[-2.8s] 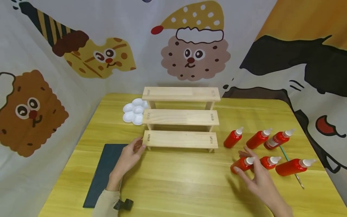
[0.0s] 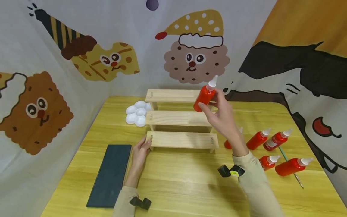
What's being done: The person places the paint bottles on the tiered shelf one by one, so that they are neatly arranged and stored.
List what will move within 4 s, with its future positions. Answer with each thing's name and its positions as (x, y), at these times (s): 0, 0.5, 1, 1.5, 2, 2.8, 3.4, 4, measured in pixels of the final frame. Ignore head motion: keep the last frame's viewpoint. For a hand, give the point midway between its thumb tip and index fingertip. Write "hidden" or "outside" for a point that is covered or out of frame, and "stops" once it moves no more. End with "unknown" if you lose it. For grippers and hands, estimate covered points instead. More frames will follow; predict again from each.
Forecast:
red paint bottle with white nozzle: (204, 98) (181, 88) (163, 82) (158, 84) stops
right hand: (204, 97) (180, 87) (163, 81) (158, 82) (162, 73) (199, 67) (233, 81) (265, 108)

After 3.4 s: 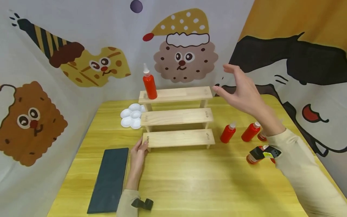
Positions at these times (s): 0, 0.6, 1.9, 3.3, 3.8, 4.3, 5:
red paint bottle with white nozzle: (255, 157) (255, 157) (255, 157) (256, 144) (246, 124) (234, 109) (202, 88)
right hand: (220, 77) (252, 101) (261, 148) (258, 143) (248, 123) (234, 108) (201, 85)

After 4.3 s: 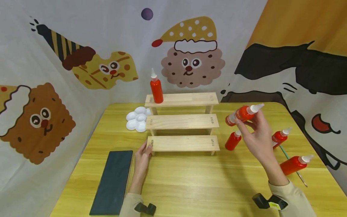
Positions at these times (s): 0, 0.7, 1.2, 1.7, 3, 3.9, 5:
red paint bottle with white nozzle: (241, 115) (208, 93) (193, 87) (184, 88) stops
right hand: (241, 114) (208, 91) (191, 84) (182, 85) (231, 79) (293, 103) (309, 147)

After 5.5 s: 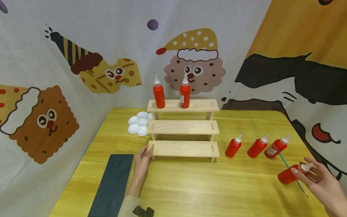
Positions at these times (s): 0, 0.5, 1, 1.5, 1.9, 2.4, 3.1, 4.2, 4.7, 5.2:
red paint bottle with white nozzle: (291, 174) (292, 174) (292, 174) (304, 164) (308, 151) (289, 128) (247, 104) (207, 96) stops
right hand: (304, 164) (299, 170) (298, 170) (311, 159) (314, 146) (293, 123) (249, 99) (207, 92) (209, 93) (224, 101)

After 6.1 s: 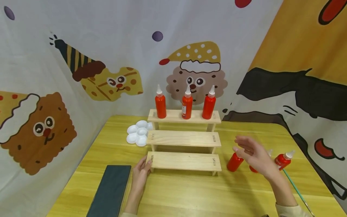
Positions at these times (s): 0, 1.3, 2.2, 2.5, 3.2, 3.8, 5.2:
red paint bottle with white nozzle: (235, 162) (233, 163) (236, 149) (232, 143) (208, 130) (186, 127) (160, 126)
right hand: (236, 144) (234, 162) (235, 150) (231, 144) (206, 131) (185, 128) (161, 126)

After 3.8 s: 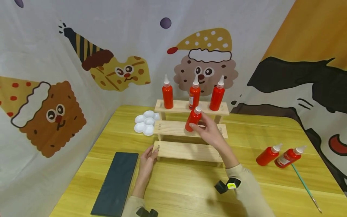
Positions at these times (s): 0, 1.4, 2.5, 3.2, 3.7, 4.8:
red paint bottle with white nozzle: (193, 119) (167, 117) stops
right hand: (191, 120) (167, 117) (216, 113) (264, 114) (276, 130) (272, 153)

